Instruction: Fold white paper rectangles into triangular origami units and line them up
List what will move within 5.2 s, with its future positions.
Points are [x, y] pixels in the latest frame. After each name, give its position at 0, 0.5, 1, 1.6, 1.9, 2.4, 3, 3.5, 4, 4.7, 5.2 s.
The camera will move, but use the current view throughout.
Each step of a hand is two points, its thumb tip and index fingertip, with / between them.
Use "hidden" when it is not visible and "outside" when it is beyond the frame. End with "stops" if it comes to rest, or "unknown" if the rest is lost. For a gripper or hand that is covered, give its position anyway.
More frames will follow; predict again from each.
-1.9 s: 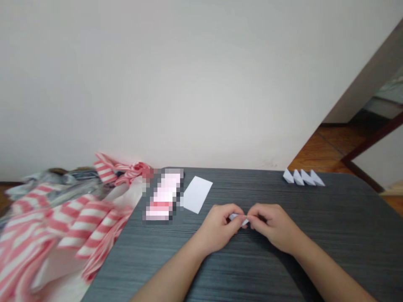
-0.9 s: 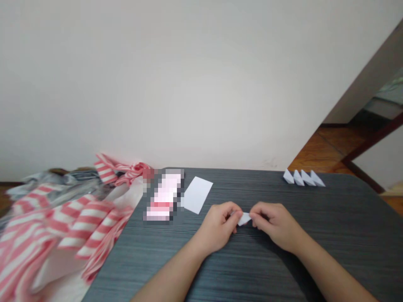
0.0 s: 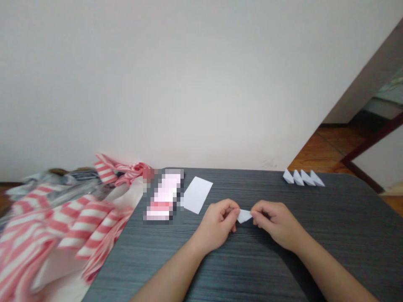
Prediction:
right hand: [253, 214]/[255, 224] [249, 215]/[245, 217] [247, 214]/[247, 222] [252, 211]/[253, 221] [253, 210]/[254, 220] [253, 211]/[253, 220] [251, 213]/[253, 223] [251, 215]/[251, 224] [254, 214]/[254, 223] [254, 213]/[255, 222] [250, 215]/[251, 224]

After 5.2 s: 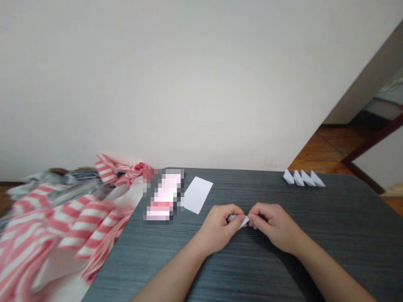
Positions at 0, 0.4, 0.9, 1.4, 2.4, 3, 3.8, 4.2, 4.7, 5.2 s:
left hand: [245, 217]/[246, 225] [242, 216]/[243, 226] [243, 215]/[245, 211] [243, 215]/[247, 213] [243, 217]/[241, 222] [243, 218]/[240, 224] [245, 222]/[243, 228] [245, 222]/[243, 229] [246, 222]/[237, 233] [243, 216]/[239, 228]
right hand: [251, 217]/[252, 226] [252, 216]/[252, 225] [254, 214]/[256, 223] [256, 212]/[257, 220] [255, 210]/[254, 219] [249, 217]/[248, 222] [249, 216]/[253, 223] [248, 216]/[252, 223] [247, 216]/[247, 224] [247, 216]/[250, 224]

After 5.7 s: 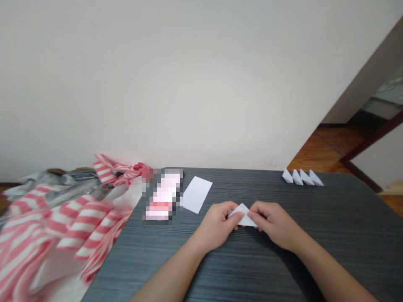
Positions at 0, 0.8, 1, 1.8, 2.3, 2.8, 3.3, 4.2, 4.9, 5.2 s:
right hand: [249, 214]/[256, 225] [251, 213]/[256, 224] [251, 215]/[255, 224] [249, 230]/[249, 221] [249, 224]/[249, 229] [248, 220]/[248, 227] [248, 214]/[248, 219] [246, 218]/[249, 223] [246, 219]/[248, 229] [246, 219]/[249, 230]

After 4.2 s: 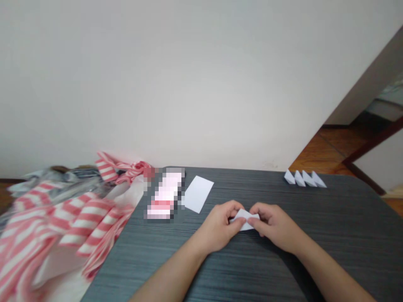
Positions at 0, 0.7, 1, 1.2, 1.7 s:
left hand: [246, 220]/[245, 219] [245, 220]/[247, 229] stops

